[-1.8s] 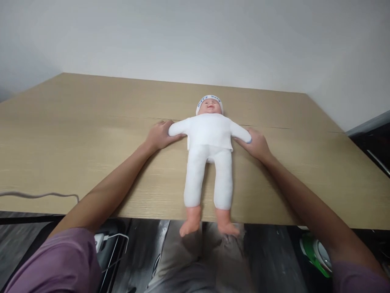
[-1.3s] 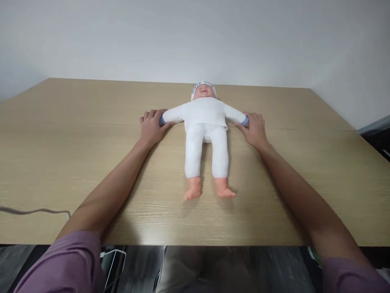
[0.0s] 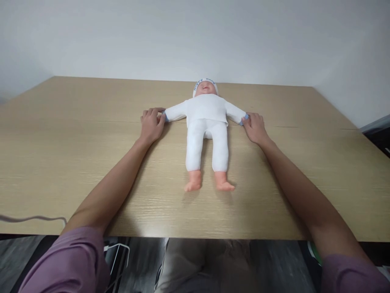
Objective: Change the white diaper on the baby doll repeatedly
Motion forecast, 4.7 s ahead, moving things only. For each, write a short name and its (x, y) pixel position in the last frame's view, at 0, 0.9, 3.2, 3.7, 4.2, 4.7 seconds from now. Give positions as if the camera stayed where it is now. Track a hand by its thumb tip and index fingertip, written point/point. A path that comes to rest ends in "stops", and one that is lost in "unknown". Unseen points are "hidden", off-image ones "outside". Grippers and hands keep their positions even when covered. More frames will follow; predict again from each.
white diaper: hidden hidden (221, 279) (220, 282) (210, 230) (212, 227)
left hand: (164, 115)/(165, 112) (166, 115)/(164, 111) outside/(216, 251) outside/(214, 259) (177, 202)/(188, 187) (204, 175)/(225, 174)
right hand: (243, 118)/(242, 115) (245, 117)/(244, 113) (234, 273)/(231, 270) (212, 247)/(209, 220) (198, 234)/(196, 202) (198, 233)/(196, 202)

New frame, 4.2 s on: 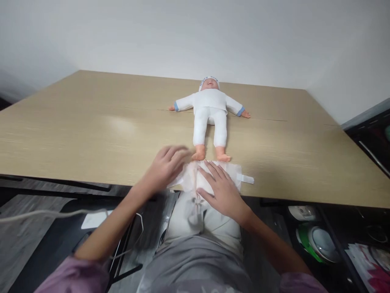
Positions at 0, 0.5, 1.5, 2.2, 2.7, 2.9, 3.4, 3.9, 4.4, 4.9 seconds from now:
baby doll in white outfit: (210, 105) (211, 105) (208, 102) (210, 103) (208, 104) (208, 103) (209, 119) stops
white diaper: (207, 191) (209, 190) (207, 145) (207, 141) (207, 141) (207, 141) (206, 139) (207, 113) (208, 129) (209, 131)
left hand: (184, 164)/(193, 154) (205, 151)/(221, 151) (225, 95)/(224, 82) (215, 137)/(221, 123) (185, 149)/(194, 136) (184, 145)/(195, 137) (196, 150)/(197, 142) (200, 96)/(198, 100) (198, 115)/(196, 119) (205, 107)/(206, 105)
right hand: (198, 189)/(198, 168) (198, 189)/(198, 169) (197, 123)/(201, 119) (216, 133)/(224, 112) (231, 142)/(221, 144) (231, 141)/(221, 144) (219, 150)/(213, 141) (218, 97)/(221, 107) (219, 115)/(226, 126) (233, 132)/(237, 132)

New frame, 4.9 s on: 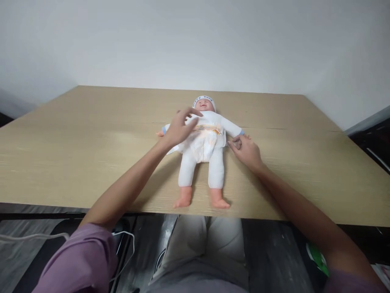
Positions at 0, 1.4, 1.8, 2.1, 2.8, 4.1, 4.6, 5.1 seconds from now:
left hand: (199, 121)/(200, 119) (212, 138)/(209, 114) (176, 142)/(168, 140) (176, 145)/(166, 150) (190, 129)/(187, 129) (204, 162)/(190, 164) (200, 158)/(194, 160) (198, 155)/(186, 150)
right hand: (230, 143)/(234, 143) (223, 149)/(218, 134) (218, 141)/(207, 134) (185, 131)/(186, 135) (191, 127)/(186, 123) (205, 167)/(208, 165) (204, 167)/(207, 160) (210, 158)/(219, 152)

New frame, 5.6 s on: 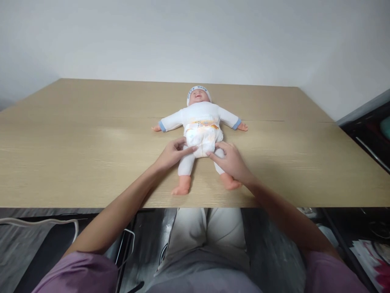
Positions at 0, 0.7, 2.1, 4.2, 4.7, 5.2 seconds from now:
baby doll in white outfit: (201, 125) (201, 125) outside outside outside outside
white diaper: (202, 139) (203, 138) outside outside outside outside
right hand: (208, 152)/(212, 153) (226, 153)/(223, 148) (252, 273)/(243, 250) (201, 264)/(206, 267) (203, 260)/(207, 264) (204, 261)/(208, 264)

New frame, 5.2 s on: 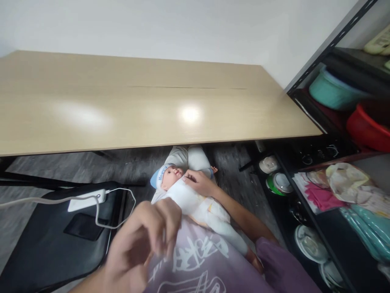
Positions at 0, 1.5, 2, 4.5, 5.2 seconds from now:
baby doll in white outfit: (189, 201) (193, 196) (194, 202) (185, 209) (184, 210)
white diaper: (210, 212) (211, 205) (214, 213) (202, 162) (200, 156)
left hand: (145, 273)/(162, 249) (201, 196)/(206, 192) (194, 216)/(191, 216) (216, 225)/(225, 214) (218, 223)/(225, 214)
right hand: (183, 179)/(187, 183) (209, 175)/(207, 176) (207, 192)/(206, 194) (205, 156)/(207, 152) (194, 177)/(192, 171)

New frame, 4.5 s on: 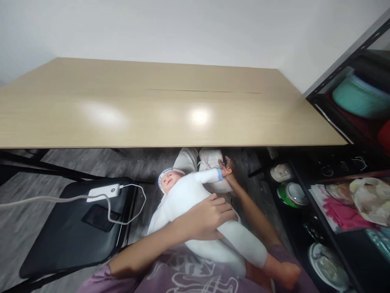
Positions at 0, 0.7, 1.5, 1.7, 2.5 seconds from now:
baby doll in white outfit: (194, 212) (193, 212) (195, 180) (198, 159) (196, 120)
left hand: (225, 232)/(235, 221) (228, 230)/(236, 222) (169, 180)/(160, 158) (171, 155)/(168, 136) (169, 115)/(162, 113)
right hand: (215, 159)/(217, 156) (204, 180)/(202, 174) (218, 157)/(222, 143) (222, 142)/(225, 134) (219, 114)/(224, 114)

